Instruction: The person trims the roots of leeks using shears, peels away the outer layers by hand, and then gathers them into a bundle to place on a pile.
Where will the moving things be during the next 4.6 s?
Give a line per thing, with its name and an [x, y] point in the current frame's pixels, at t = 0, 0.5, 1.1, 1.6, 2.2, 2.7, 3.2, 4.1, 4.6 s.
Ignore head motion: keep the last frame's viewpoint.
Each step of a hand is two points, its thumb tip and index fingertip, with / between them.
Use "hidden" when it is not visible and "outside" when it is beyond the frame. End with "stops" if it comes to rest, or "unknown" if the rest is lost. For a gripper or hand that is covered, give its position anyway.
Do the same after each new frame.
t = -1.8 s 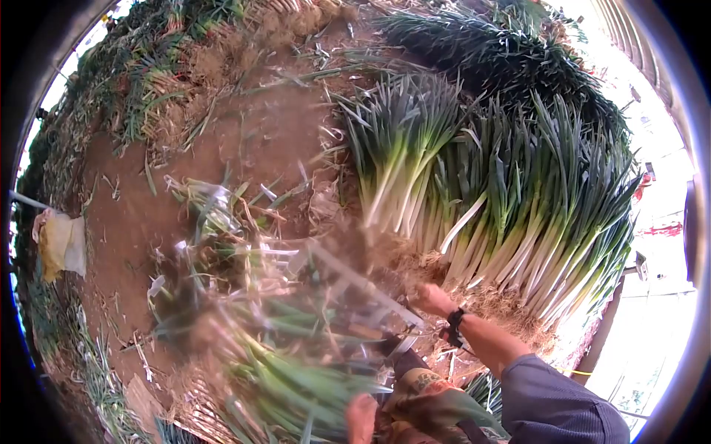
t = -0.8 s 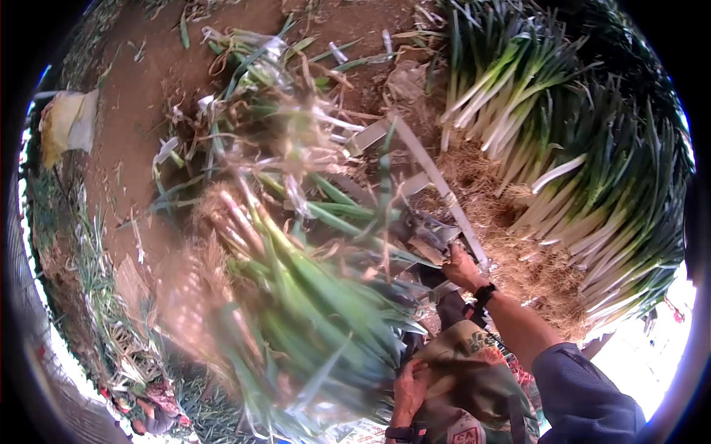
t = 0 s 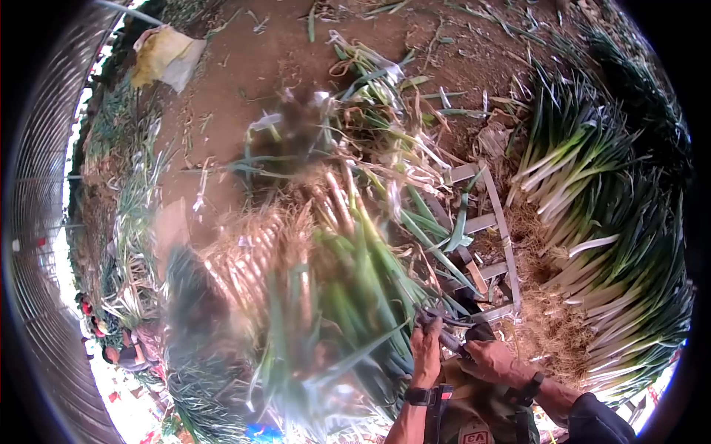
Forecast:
dark-handled shears: [444, 330] [398, 349] [391, 358] [393, 359] [382, 355] [371, 376] [374, 372] [380, 363] [376, 382]
leek: hidden hidden hidden hidden hidden hidden [315, 318] [335, 276] [336, 278]
left hand: [438, 321]/[438, 314] [368, 350]/[374, 344] [356, 400]/[358, 392] [310, 355]/[291, 344] [364, 372]/[361, 368] outside/[376, 443] [318, 370]/[308, 365] [345, 346]/[326, 339] [333, 347]/[330, 342]
right hand: [464, 365]/[467, 352] [421, 382]/[417, 346] [414, 390]/[414, 354] [415, 392]/[414, 356] [404, 391]/[403, 352] [394, 406]/[391, 370] [397, 403]/[394, 366] [403, 396]/[391, 368] [394, 411]/[400, 380]

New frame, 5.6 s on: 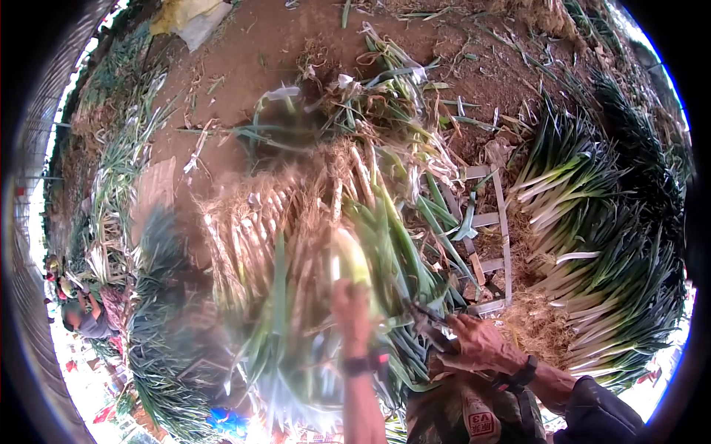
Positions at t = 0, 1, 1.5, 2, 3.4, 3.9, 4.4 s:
dark-handled shears: [427, 323] [376, 280] [403, 300] [405, 291] [402, 344] [423, 340] [416, 352]
leek: [349, 253] [332, 252] [363, 256] [366, 255] [415, 272] stops
leek: hidden hidden hidden hidden [328, 284] [374, 258] [368, 254]
left hand: [363, 285]/[358, 285] [336, 282]/[321, 274] [373, 301]/[360, 298] [368, 300]/[368, 301] [348, 368]/[338, 363] [367, 329]/[350, 314] [360, 324]/[351, 319]
right hand: [442, 360]/[443, 320] [387, 308]/[399, 285] [410, 329]/[422, 297] [414, 321]/[424, 291] [423, 380]/[421, 338] [440, 376]/[439, 333] [434, 389]/[434, 351]

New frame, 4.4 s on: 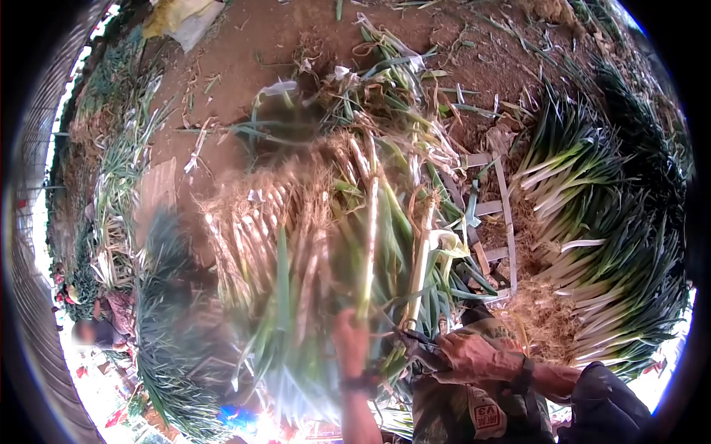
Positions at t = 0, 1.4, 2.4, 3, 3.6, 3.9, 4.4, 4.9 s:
dark-handled shears: [419, 345] [392, 263] [429, 327] [376, 353] [381, 352] [389, 355] [380, 316] [358, 276]
leek: [370, 246] [358, 245] [365, 258] [372, 265] stops
leek: hidden hidden hidden [321, 271] [329, 272] [334, 272] [337, 282] [328, 275]
left hand: [363, 318]/[354, 313] [367, 307]/[358, 304] [384, 325]/[371, 318] [337, 329]/[318, 320] [348, 322]/[331, 317] [354, 326]/[336, 318] [360, 333]/[346, 327] [351, 335]/[344, 329]
right hand: [437, 382]/[437, 345] [399, 281]/[414, 270] [448, 360]/[450, 318] [403, 377]/[402, 347] [399, 383]/[405, 348] [403, 387]/[409, 349] [393, 344]/[397, 311] [368, 300]/[358, 268]

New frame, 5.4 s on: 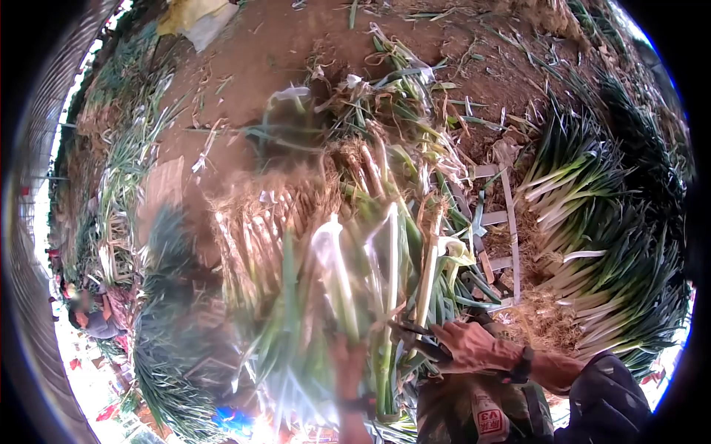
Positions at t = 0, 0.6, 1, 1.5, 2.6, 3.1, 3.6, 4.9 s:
dark-handled shears: [419, 339] [417, 336] [379, 364] [379, 355] [375, 359] [384, 358] [392, 340] [379, 277]
leek: [341, 277] [421, 287] [412, 278] stops
leek: hidden hidden [319, 281] [326, 278] [338, 267] stops
left hand: [359, 342]/[352, 336] [415, 372]/[408, 361] [310, 343]/[300, 336] [318, 339]/[308, 336] [330, 330]/[313, 317] [335, 331]/[319, 319] [347, 331]/[328, 315] [343, 319]/[342, 312]
right hand: [434, 366]/[433, 332] [436, 363]/[437, 326] [402, 386]/[400, 354] [394, 379]/[402, 348] [391, 383]/[395, 353] [396, 384]/[398, 349] [402, 373]/[405, 335] [390, 295]/[378, 272]

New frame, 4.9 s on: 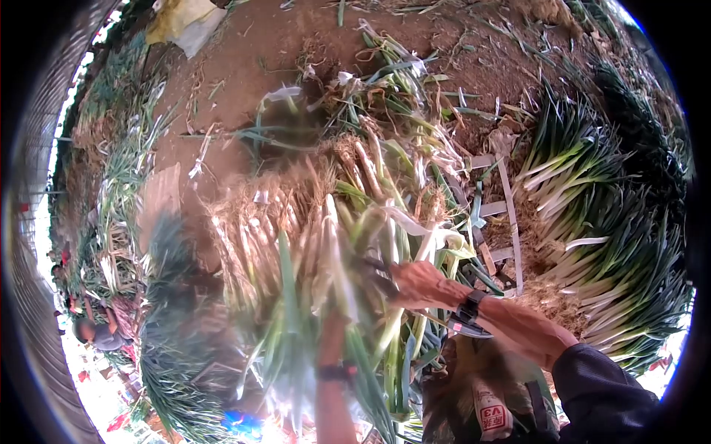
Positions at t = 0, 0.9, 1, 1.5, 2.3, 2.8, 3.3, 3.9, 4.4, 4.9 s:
dark-handled shears: [377, 274] [405, 317] [402, 324] [395, 330] [385, 329] [392, 332] [390, 340] [386, 325] [386, 328] [396, 377]
leek: [337, 261] [377, 301] [384, 291] [373, 278] stops
leek: [306, 254] [306, 254] [306, 254] [306, 254] [306, 254] [314, 253] [333, 246] [332, 258] [325, 264] [323, 267]
left hand: [343, 318]/[343, 311] [385, 362]/[370, 348] [395, 360]/[382, 346] [341, 326]/[309, 311] [310, 318]/[301, 310] [310, 321]/[301, 313] [322, 309]/[313, 306] [338, 326]/[329, 315] [341, 336]/[330, 318] [328, 336]/[320, 319]
right hand: [388, 292]/[375, 269] [423, 350]/[406, 327] [423, 355]/[410, 322] [416, 357]/[411, 319] [409, 357]/[405, 319] [410, 361]/[410, 320] [410, 370]/[407, 330] [399, 352]/[393, 316] [399, 355]/[389, 318] [421, 398]/[413, 366]

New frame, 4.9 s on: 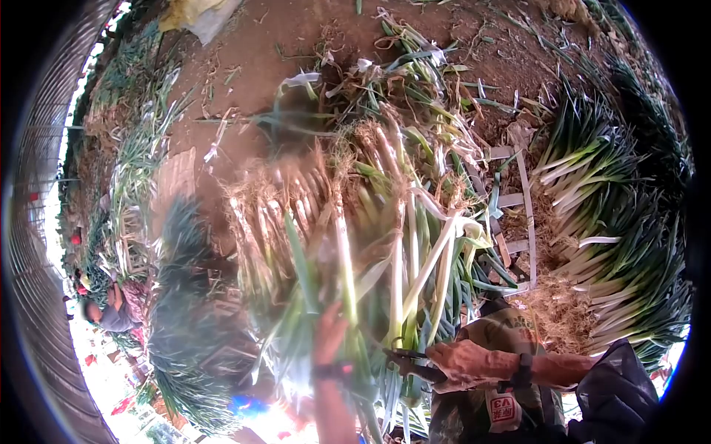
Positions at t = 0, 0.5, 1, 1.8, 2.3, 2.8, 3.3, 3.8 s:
dark-handled shears: [412, 363] [399, 322] [383, 280] [403, 297] [430, 306] [407, 333] [408, 333] [402, 328]
leek: [343, 250] [349, 251] [351, 251] [350, 248] [366, 239] [378, 236] stops
left hand: [345, 320]/[337, 303] [342, 318]/[336, 305] [359, 314]/[353, 301] [370, 308]/[352, 299] [378, 309]/[365, 300] [323, 302]/[313, 297] [288, 308]/[283, 313] [304, 287]/[294, 283]
right hand: [436, 385]/[430, 353] [415, 346]/[419, 319] [399, 294]/[394, 280] [422, 318]/[417, 292] [445, 343]/[446, 300] [428, 359]/[428, 323] [426, 362]/[427, 323] [419, 358]/[418, 319]

